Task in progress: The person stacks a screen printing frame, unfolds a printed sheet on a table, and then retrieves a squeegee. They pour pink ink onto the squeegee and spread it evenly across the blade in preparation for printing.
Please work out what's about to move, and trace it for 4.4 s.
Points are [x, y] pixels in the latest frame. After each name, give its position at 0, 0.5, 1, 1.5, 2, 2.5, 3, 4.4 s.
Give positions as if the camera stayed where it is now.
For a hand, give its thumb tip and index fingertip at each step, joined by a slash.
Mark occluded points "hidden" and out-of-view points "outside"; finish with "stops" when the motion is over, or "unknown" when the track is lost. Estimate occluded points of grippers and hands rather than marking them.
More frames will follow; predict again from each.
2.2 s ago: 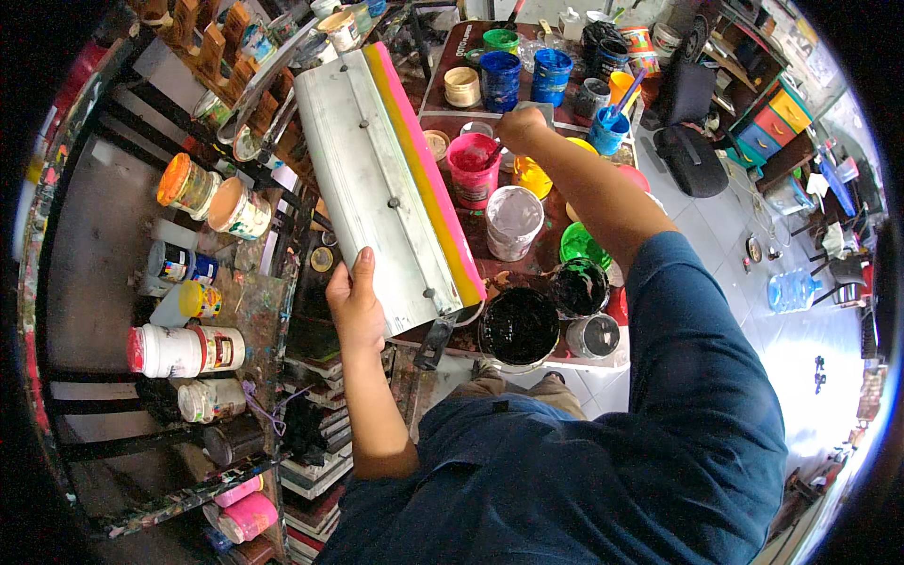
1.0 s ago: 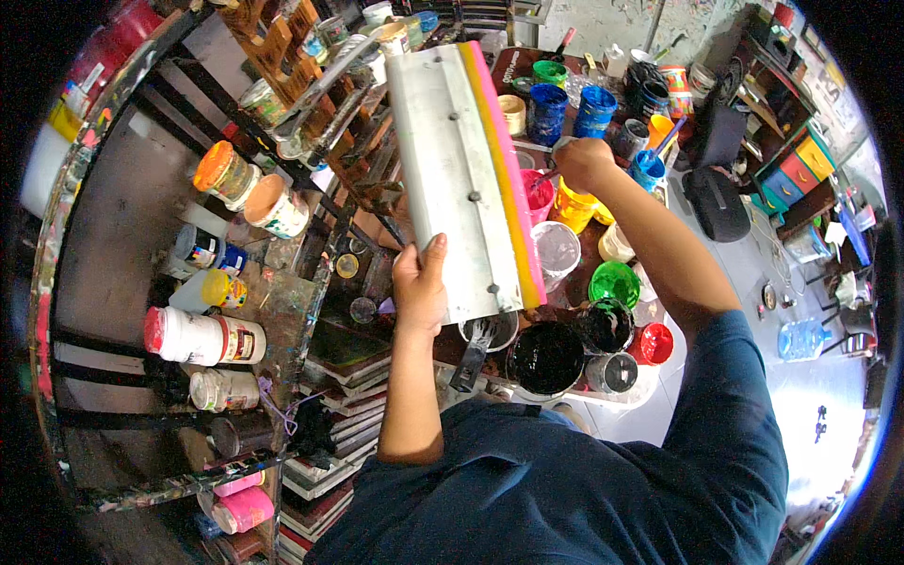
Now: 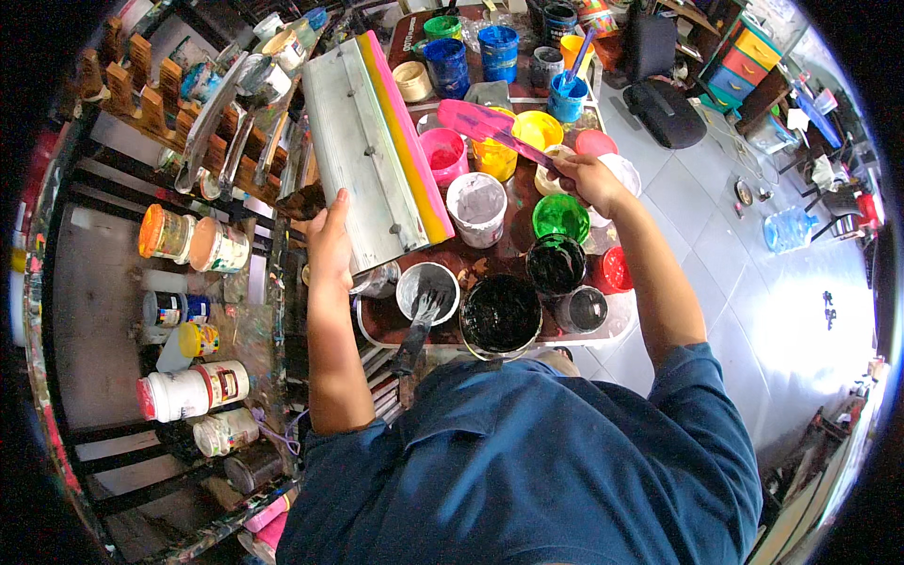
aluminium squeegee with yellow blade: [374, 153] [368, 155] [359, 158] [378, 144] [387, 135] [389, 134] [407, 134] [395, 124]
pink ink-covered spatula: [503, 134] [495, 130] [499, 128] [501, 105] [512, 129] [535, 109] [469, 129] [547, 147]
left hand: [343, 191]/[355, 191] [335, 191]/[349, 194] [325, 190]/[339, 187] [342, 188]/[359, 187] [347, 182]/[366, 185] [348, 177]/[369, 180] [366, 165]/[387, 165] [355, 164]/[372, 160]
right hand: [555, 159]/[551, 177] [555, 157]/[551, 169] [551, 153]/[549, 171] [581, 139]/[582, 156] [588, 153]/[590, 174] [611, 156]/[604, 180] [539, 175]/[532, 162] [635, 193]/[624, 187]

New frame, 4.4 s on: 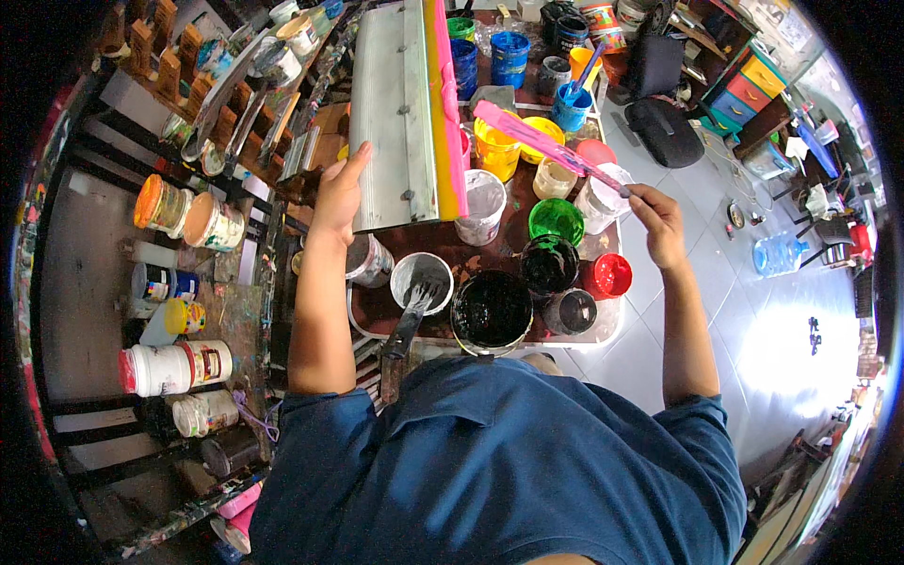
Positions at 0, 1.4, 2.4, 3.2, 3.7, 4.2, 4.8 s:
aluminium squeegee with yellow blade: [407, 113] [409, 125] [389, 141] [392, 147] [386, 160] [353, 165] [350, 167]
pink ink-covered spatula: [551, 150] [544, 206] [519, 130] [522, 89] [522, 48] [516, 67] [497, 157]
left hand: [365, 147]/[380, 147] [368, 159]/[383, 162] [348, 195]/[361, 194] [348, 212]/[360, 211] [340, 229]/[354, 222] [309, 241]/[324, 234] [302, 228]/[321, 222]
right hand: [632, 199]/[622, 193] [638, 215]/[637, 215] [624, 141]/[628, 140] [624, 108]/[625, 107] [619, 72]/[615, 71] [586, 94]/[585, 116] [541, 169]/[545, 191]

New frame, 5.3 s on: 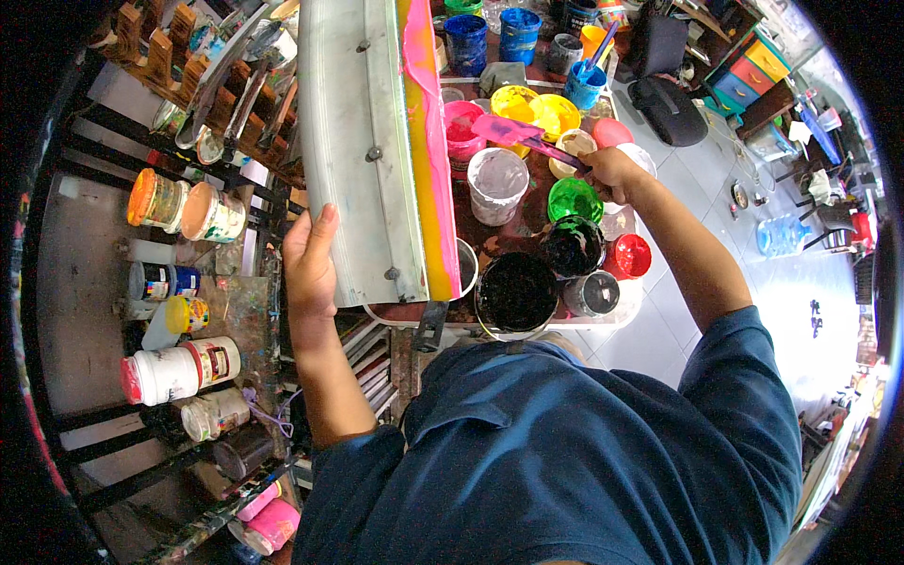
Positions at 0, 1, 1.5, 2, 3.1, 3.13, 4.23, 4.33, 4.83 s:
aluminium squeegee with yellow blade: [376, 145] [388, 120] [411, 102] [413, 101] [427, 115] [427, 116] [423, 86] stops
pink ink-covered spatula: [528, 140] [587, 63] [588, 240] [583, 246] [589, 209] [590, 206] [596, 90] [597, 83] [600, 31]
left hand: [327, 204]/[347, 196] [343, 174]/[359, 172] [361, 133]/[380, 138] [360, 134]/[382, 138] [359, 163]/[376, 159] [360, 162]/[376, 159] [348, 192]/[360, 174] [346, 194]/[359, 177] [341, 202]/[354, 183]
right hand: [576, 147]/[576, 170] [660, 125]/[647, 142] [720, 254]/[707, 232] [703, 255]/[700, 231] [714, 229]/[715, 204] [716, 224]/[716, 199] [737, 136]/[735, 115] [737, 128]/[735, 108] [739, 88]/[732, 70]

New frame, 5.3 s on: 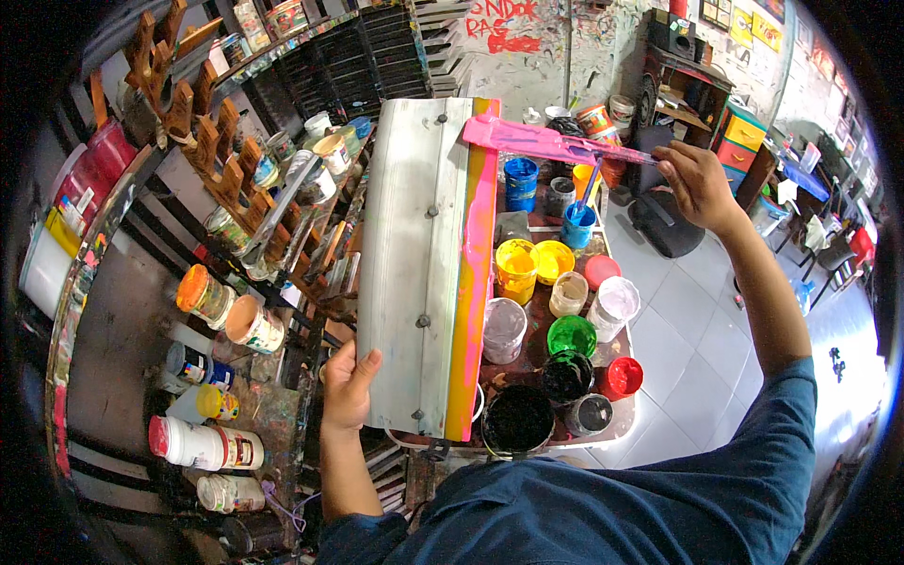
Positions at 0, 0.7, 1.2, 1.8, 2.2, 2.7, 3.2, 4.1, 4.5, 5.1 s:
aluminium squeegee with yellow blade: [428, 268] [354, 303] [368, 306] [390, 288] [409, 259] [428, 255] [428, 249] [434, 296] [429, 286] [403, 314]
pink ink-covered spatula: [557, 145] [499, 245] [515, 282] [545, 295] [573, 212] [522, 364] [517, 357] [517, 265] [510, 201] [490, 129]
left hand: [375, 351]/[383, 338] [321, 373]/[327, 365] [329, 362]/[339, 363] [351, 341]/[369, 337] [382, 303]/[424, 299] [413, 300]/[433, 295] [402, 322]/[428, 312] [397, 342]/[434, 351] [388, 358]/[424, 363] [378, 383]/[413, 388]
right hand: [665, 165]/[658, 154] [553, 265]/[550, 285] [560, 294]/[559, 308] [587, 300]/[588, 316] [633, 280]/[617, 295] [648, 356]/[640, 337] [641, 356]/[635, 334] [648, 276]/[642, 259] [637, 220]/[632, 205] [595, 155]/[592, 147]

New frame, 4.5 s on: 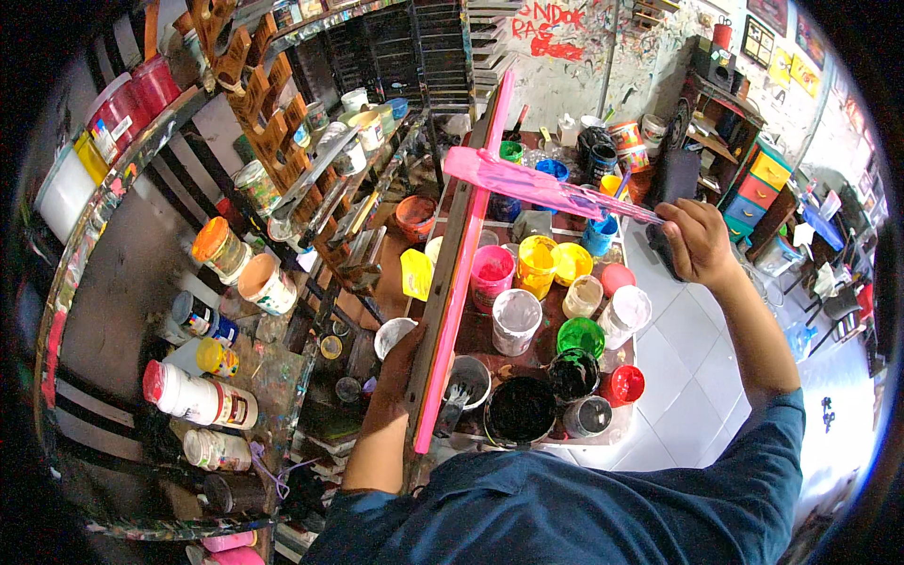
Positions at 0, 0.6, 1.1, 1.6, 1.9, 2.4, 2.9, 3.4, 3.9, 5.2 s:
aluminium squeegee with yellow blade: [460, 261] [430, 286] [379, 298] [377, 298] [382, 296] [414, 278] [468, 214] [561, 211] [613, 209] [571, 230]
pink ink-covered spatula: [551, 191] [537, 123] [530, 246] [533, 274] [546, 282] [570, 254] [586, 353] [636, 431] [662, 438] [642, 422]
left hand: [410, 326]/[444, 336] [395, 351]/[430, 359] [361, 353]/[396, 357] [359, 344]/[396, 348] [363, 341]/[400, 346] [387, 320]/[435, 330] [471, 259]/[519, 268] [574, 267]/[614, 261] [610, 274]/[647, 272] [540, 312]/[613, 307]
right hand: [664, 225]/[661, 211] [631, 162]/[630, 155] [576, 268]/[577, 287] [575, 291]/[573, 307] [586, 299]/[586, 315] [614, 280]/[609, 301] [701, 420]/[693, 403] [739, 473]/[734, 454] [740, 491]/[743, 468] [717, 485]/[726, 468]

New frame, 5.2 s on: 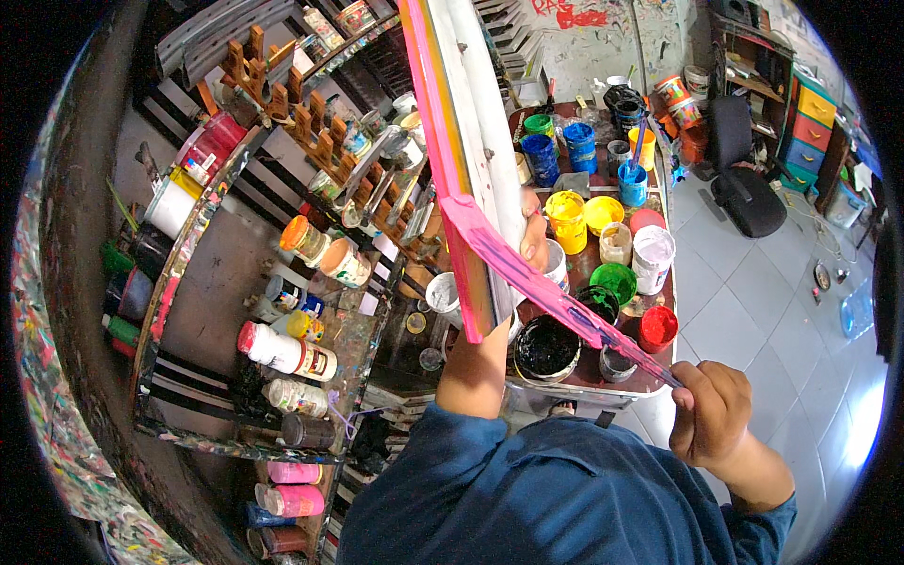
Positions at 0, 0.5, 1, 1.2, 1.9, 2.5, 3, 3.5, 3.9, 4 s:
aluminium squeegee with yellow blade: [466, 158] [467, 136] [449, 140] [447, 143] [441, 149] [440, 154] [438, 170] [379, 204] [372, 249] [379, 247]
pink ink-covered spatula: [554, 298] [557, 256] [544, 203] [537, 190] [517, 154] [496, 104] [475, 46] [509, 72] [555, 209] [560, 218]
left hand: [459, 216]/[527, 208] [448, 204]/[525, 224] [446, 220]/[518, 235] [445, 223]/[515, 237] [445, 225]/[508, 238] [443, 241]/[495, 242] [437, 250]/[485, 254] [378, 268]/[425, 260] [367, 271]/[408, 271] [374, 269]/[412, 266]
right hand: [671, 393]/[679, 371] [676, 362]/[686, 336] [683, 311]/[693, 287] [676, 295]/[685, 272] [648, 249]/[656, 228] [615, 196]/[624, 180] [594, 127]/[596, 127] [585, 119]/[593, 139] [598, 224]/[595, 235] [597, 231]/[595, 239]

